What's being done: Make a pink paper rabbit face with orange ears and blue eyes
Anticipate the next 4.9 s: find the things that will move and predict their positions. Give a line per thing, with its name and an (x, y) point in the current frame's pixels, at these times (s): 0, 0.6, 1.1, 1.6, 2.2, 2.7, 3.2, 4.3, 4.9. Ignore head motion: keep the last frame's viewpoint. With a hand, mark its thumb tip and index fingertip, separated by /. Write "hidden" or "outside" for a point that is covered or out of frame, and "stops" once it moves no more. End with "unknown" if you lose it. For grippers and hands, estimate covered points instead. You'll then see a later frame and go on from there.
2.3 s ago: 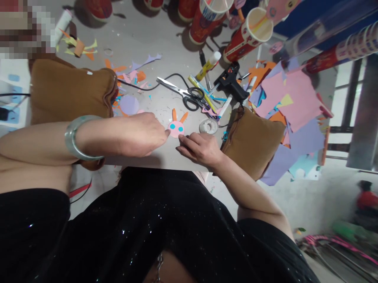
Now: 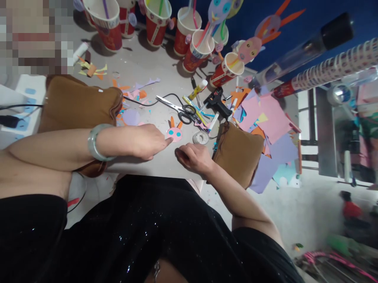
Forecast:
left hand: (152, 150)/(172, 139) (151, 151)/(172, 139) (151, 152)/(164, 145) (153, 149)/(157, 149) (151, 140)/(150, 148) (142, 125)/(144, 130) (132, 94)/(133, 88) (137, 93)/(133, 91) (133, 88)/(131, 91)
right hand: (177, 152)/(179, 151) (178, 152)/(178, 150) (175, 154)/(175, 143) (175, 154)/(175, 145) (179, 151)/(178, 149) (178, 152)/(180, 153) stops

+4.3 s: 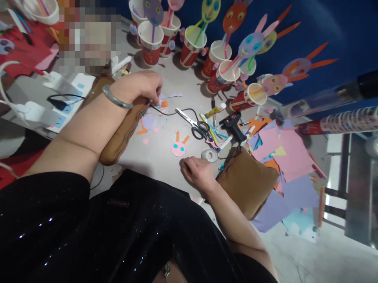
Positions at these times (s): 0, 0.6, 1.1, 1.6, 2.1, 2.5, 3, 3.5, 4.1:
lavender paper strip: (171, 96) (167, 93) (164, 85) (164, 83) (170, 80) stops
left hand: (161, 101)/(157, 98) (158, 96)/(155, 99) (156, 96)/(157, 92) (150, 88)/(156, 87) (160, 91)/(160, 94) (159, 93)/(156, 94) (164, 92)/(161, 91) (166, 92)/(161, 93) (159, 97)/(156, 95)

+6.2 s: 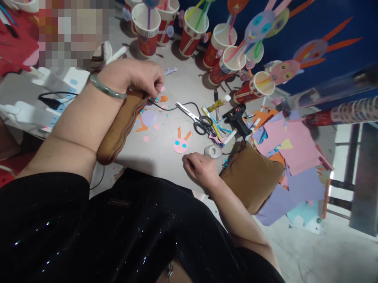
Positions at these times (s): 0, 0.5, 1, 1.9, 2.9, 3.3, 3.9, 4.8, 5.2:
small dark purple snips: (216, 140) (216, 140) (216, 140) (216, 140) (216, 140) (216, 140) (216, 140) (215, 134) (221, 132)
left hand: (151, 95)/(153, 94) (154, 93)/(161, 91) (189, 107)/(198, 109) (196, 120)/(200, 119) (196, 111)/(198, 109) (197, 117)/(198, 115) (193, 125)/(194, 125) (183, 147)/(187, 152) (189, 130)/(193, 132)
right hand: (187, 158)/(187, 161) (187, 158)/(187, 161) (186, 162)/(186, 165) (213, 138)/(208, 139) (217, 134)/(220, 136) (219, 131)/(218, 135) (229, 135)/(227, 136) (215, 135)/(214, 135) (220, 136)/(219, 135)

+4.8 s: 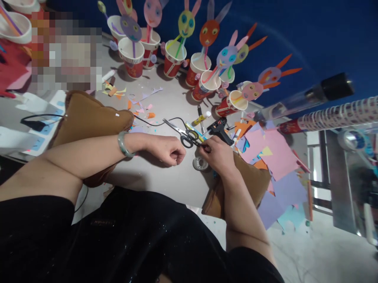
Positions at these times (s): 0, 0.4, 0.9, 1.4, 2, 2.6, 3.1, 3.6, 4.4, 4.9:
small dark purple snips: (201, 145) (206, 144) (210, 142) (219, 136) (227, 138) (199, 147) (204, 143) (205, 142) (206, 142) (208, 140)
left hand: (170, 162)/(175, 166) (176, 144)/(180, 146) (175, 140)/(179, 141) (180, 142)/(181, 140) (185, 138)/(185, 137) (184, 148)/(188, 142) (186, 143)/(189, 137) (190, 143)/(188, 145) (188, 143)/(187, 145) (189, 148)/(191, 145)
right hand: (201, 147)/(201, 146) (206, 147)/(205, 146) (210, 145)/(211, 145) (220, 134)/(223, 141) (211, 137)/(215, 139) (188, 148)/(193, 152) (192, 147)/(195, 150) (191, 144)/(194, 147) (191, 144)/(194, 148) (194, 140)/(198, 146)

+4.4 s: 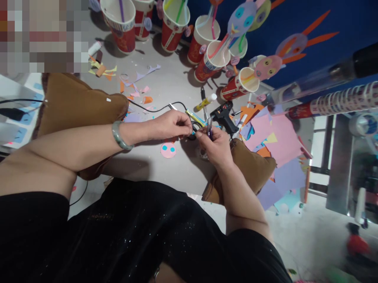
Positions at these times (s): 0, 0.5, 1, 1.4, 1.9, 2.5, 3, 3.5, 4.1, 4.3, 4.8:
small dark purple snips: (210, 130) (212, 127) (212, 126) (212, 126) (210, 143) (211, 142) (212, 143) (208, 135) (214, 130) (212, 131) (211, 131)
left hand: (190, 131)/(189, 133) (191, 137)/(193, 133) (192, 132)/(191, 133) (190, 129)/(191, 132) (192, 130)/(190, 136) (194, 138)/(192, 138) (194, 138)/(192, 140) (195, 129)/(193, 131) (192, 131)/(193, 131) stops

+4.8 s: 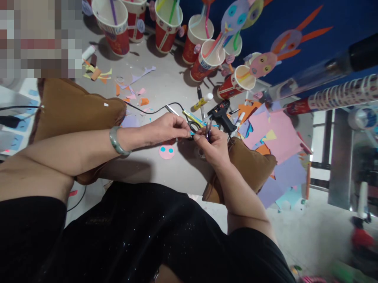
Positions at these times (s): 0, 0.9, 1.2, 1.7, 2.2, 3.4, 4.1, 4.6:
small blue paper scrap: (193, 134) (193, 134) (193, 134) (191, 127) (193, 122) (195, 127) stops
small dark purple snips: (208, 131) (210, 128) (209, 128) (213, 130) (195, 132) stops
left hand: (190, 134)/(188, 136) (189, 136)/(188, 136) (189, 134)/(188, 136) (189, 127)/(188, 129) (192, 122)/(189, 123) (192, 128)/(191, 129) stops
right hand: (191, 134)/(196, 137) (194, 132)/(197, 136) (194, 132)/(197, 136) (206, 127)/(202, 132) (194, 133)/(192, 147) (196, 131)/(190, 147) stops

